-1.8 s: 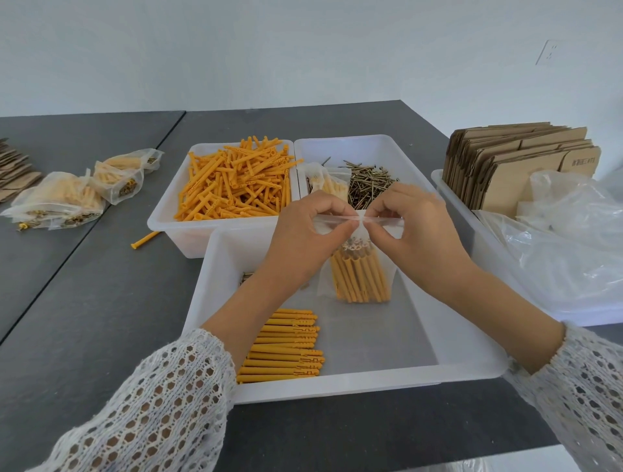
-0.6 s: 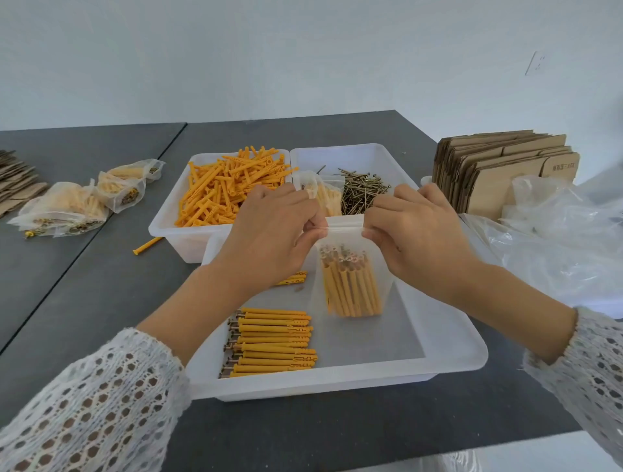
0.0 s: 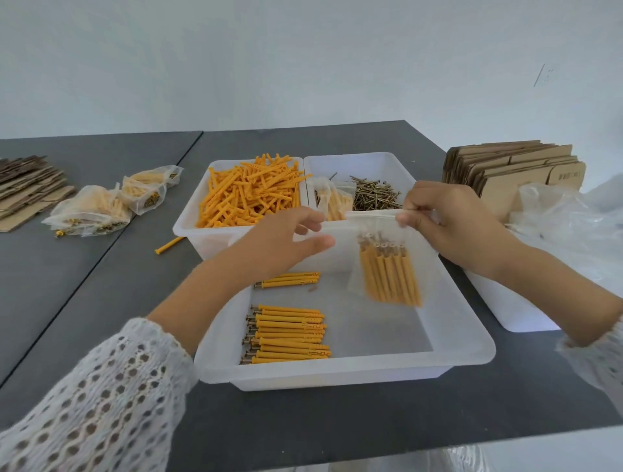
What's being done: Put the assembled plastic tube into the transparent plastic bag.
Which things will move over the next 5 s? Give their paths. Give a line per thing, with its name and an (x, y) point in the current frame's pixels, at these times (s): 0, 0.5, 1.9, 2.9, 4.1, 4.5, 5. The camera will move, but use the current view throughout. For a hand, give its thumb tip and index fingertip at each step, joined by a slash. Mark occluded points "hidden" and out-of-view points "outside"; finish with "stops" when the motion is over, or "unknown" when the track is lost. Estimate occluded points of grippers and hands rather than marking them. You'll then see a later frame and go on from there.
clear zip bag of yellow tubes: (386, 263) (370, 248) (361, 196) (373, 180) stops
clear zip bag: hidden hidden hidden (546, 229) (343, 232) (342, 219) (346, 219)
left hand: (335, 238)/(327, 218) (371, 210)/(370, 220) (336, 226)/(351, 227) (323, 221)/(336, 222) (314, 206)/(317, 227) (297, 198)/(301, 212) (296, 192)/(293, 218)
right hand: (397, 212)/(411, 225) (398, 179)/(421, 202) (365, 199)/(376, 184) (510, 252)/(511, 237) (392, 196)/(373, 209) (392, 196)/(385, 216) (407, 191)/(402, 212)

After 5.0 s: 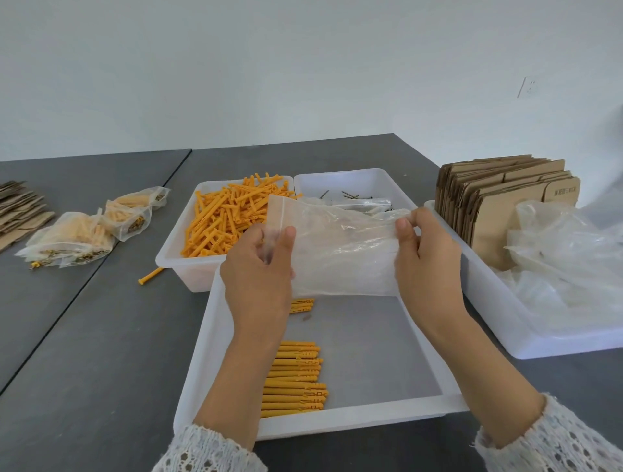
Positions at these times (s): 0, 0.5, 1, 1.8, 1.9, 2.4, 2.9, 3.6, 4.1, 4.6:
clear zip bag: (339, 248) (342, 243) (330, 302) (330, 284) (329, 293) (331, 308) (327, 323) (335, 311) (315, 293) (238, 271)
left hand: (285, 222)/(283, 249) (282, 229)/(296, 246) (325, 255)/(313, 273) (319, 242)/(313, 264) (320, 244)/(317, 264) (319, 243)/(314, 273) (332, 259)/(321, 271) (362, 351)/(329, 252) (349, 303)/(309, 234) (224, 233)/(227, 230)
right hand: (402, 217)/(398, 239) (406, 237)/(400, 240) (351, 278)/(315, 253) (357, 248)/(352, 234) (351, 253)/(350, 232) (336, 262)/(339, 273) (333, 289)/(336, 303) (337, 254)/(302, 282) (371, 242)/(349, 251) (273, 343)/(277, 333)

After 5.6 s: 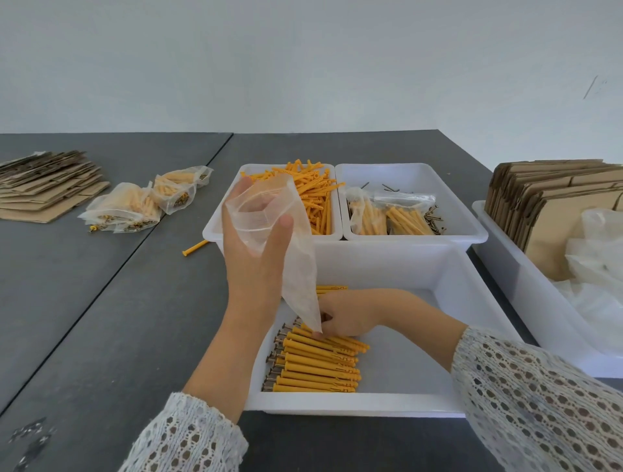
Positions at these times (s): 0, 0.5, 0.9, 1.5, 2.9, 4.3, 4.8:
clear zip bag: (284, 243) (300, 249) (330, 292) (319, 283) (296, 290) (308, 315) (304, 294)
bunch of yellow tubes with screws: (326, 333) (375, 222) (360, 200) (318, 286) (301, 312) hidden hidden
bunch of yellow tubes with screws: (321, 346) (321, 346) (321, 346) (321, 346) (320, 343) (324, 316) (320, 310)
left hand: (288, 212)/(248, 178) (325, 232)/(275, 180) (358, 260)/(333, 219) (333, 238)/(316, 216) (299, 237)/(306, 239) (337, 260)/(348, 262) (310, 239)/(322, 244)
right hand: (309, 331)/(329, 331) (374, 208)/(382, 226) (368, 187)/(367, 205) (369, 203)/(357, 200) (305, 334)/(309, 329) (317, 233)/(327, 277) (351, 244)/(344, 262)

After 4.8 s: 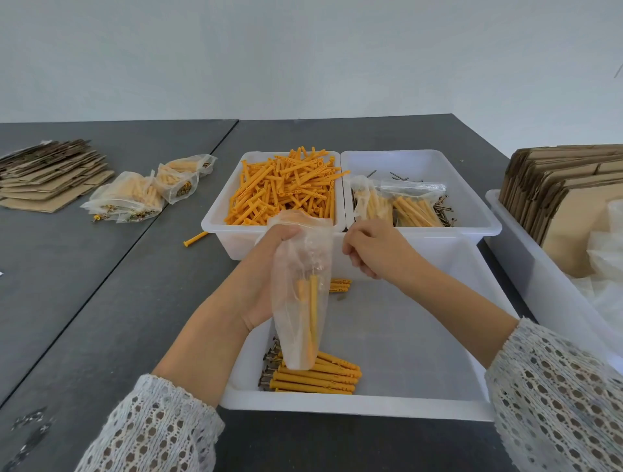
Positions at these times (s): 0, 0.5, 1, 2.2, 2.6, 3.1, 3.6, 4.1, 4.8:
clear zip bag: (302, 289) (296, 285) (293, 282) (310, 305) (306, 307) (302, 283) (289, 270) (288, 267) (306, 290)
bunch of yellow tubes with screws: (329, 361) (329, 361) (324, 354) (372, 200) (312, 306) (310, 306) hidden hidden hidden
bunch of yellow tubes with screws: (319, 373) (319, 373) (319, 373) (319, 373) (319, 373) (319, 373) (321, 362) (339, 338) (359, 221)
yellow tube with screw: hidden hidden hidden (339, 356) (339, 356) (339, 356) (343, 357) (355, 335) (342, 327)
left hand: (308, 232)/(322, 237) (298, 230)/(306, 239) (294, 226)/(312, 230) (332, 251)/(344, 250) (321, 248)/(344, 251) (301, 227)/(321, 232) (282, 218)/(299, 216) (276, 216)/(295, 212) (311, 234)/(327, 233)
right hand: (354, 237)/(346, 255) (303, 370)/(311, 346) (314, 348)/(330, 345) (367, 186)/(356, 202) (320, 225)/(341, 252) (351, 232)/(343, 251) (304, 358)/(310, 337) (320, 331)/(345, 330) (353, 208)/(352, 218)

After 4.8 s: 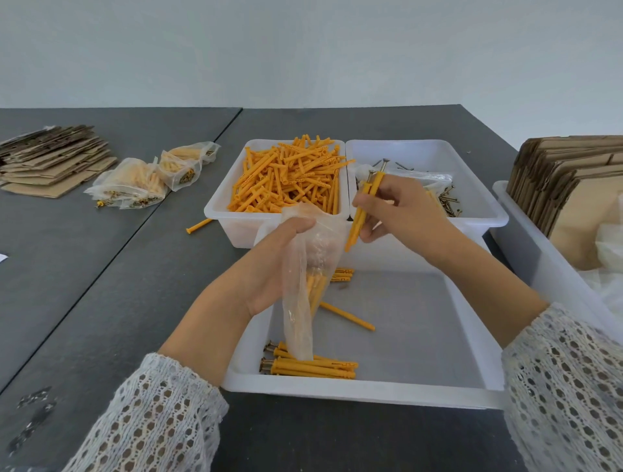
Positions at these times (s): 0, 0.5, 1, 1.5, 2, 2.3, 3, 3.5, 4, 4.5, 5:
clear zip bag: (309, 277) (312, 279) (311, 287) (293, 253) (294, 257) (293, 255) (294, 253) (296, 256) (308, 272) (305, 280) (304, 268)
bunch of yellow tubes with screws: (365, 204) (373, 184) (323, 294) hidden hidden hidden hidden hidden hidden hidden hidden
bunch of yellow tubes with screws: (341, 276) (341, 276) (341, 276) (341, 276) (313, 284) (319, 288) (335, 293) (371, 237) (382, 185) (334, 246) (325, 282)
left hand: (315, 221)/(331, 220) (327, 227)/(337, 221) (322, 231)/(343, 230) (287, 205)/(293, 205) (290, 204)/(288, 207) (290, 205)/(288, 205) (292, 206)/(290, 207) (294, 209)/(298, 209) (323, 230)/(312, 209) (325, 234)/(321, 220) (313, 227)/(310, 209)
right hand: (358, 196)/(356, 205) (366, 174)/(359, 184) (327, 218)/(329, 243) (331, 259)/(331, 267) (323, 275)/(319, 266) (329, 283)/(337, 283) (347, 297)/(358, 298) (353, 221)/(369, 231) (374, 171)/(370, 182) (317, 207)/(319, 238) (350, 216)/(337, 229)

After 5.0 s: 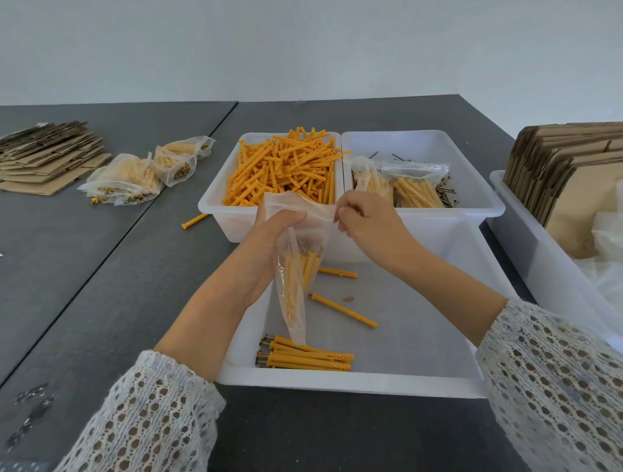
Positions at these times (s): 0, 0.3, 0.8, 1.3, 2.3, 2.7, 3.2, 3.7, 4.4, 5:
clear zip bag: (298, 261) (296, 261) (297, 259) (296, 259) (306, 268) (306, 271) (302, 269) (293, 254) (291, 251) (287, 245)
yellow tube with screw: (343, 309) (343, 309) (343, 309) (345, 313) (366, 178) (326, 197) hidden hidden hidden hidden
yellow tube with screw: (332, 272) (325, 272) (351, 303) (349, 309) (371, 177) (334, 196) hidden hidden hidden hidden
bunch of yellow tubes with screws: (306, 352) (306, 352) (306, 352) (306, 352) (306, 352) (306, 352) (306, 352) (306, 352) (302, 346) (317, 334)
left hand: (306, 219)/(304, 202) (303, 218)/(300, 201) (303, 218)/(291, 202) (306, 215)/(297, 197) (326, 235)/(313, 201) (339, 247)/(320, 205) (321, 232)/(311, 201) (310, 214)/(279, 188) (304, 210)/(278, 189) (295, 201)/(272, 192)
right hand: (344, 208)/(331, 222) (325, 269)/(328, 264) (350, 303)/(359, 300) (324, 302)/(338, 295) (375, 161)/(375, 170) (326, 196)/(322, 198) (343, 193)/(329, 197) (300, 351)/(309, 340) (312, 349)/(322, 342) (321, 343)/(318, 347)

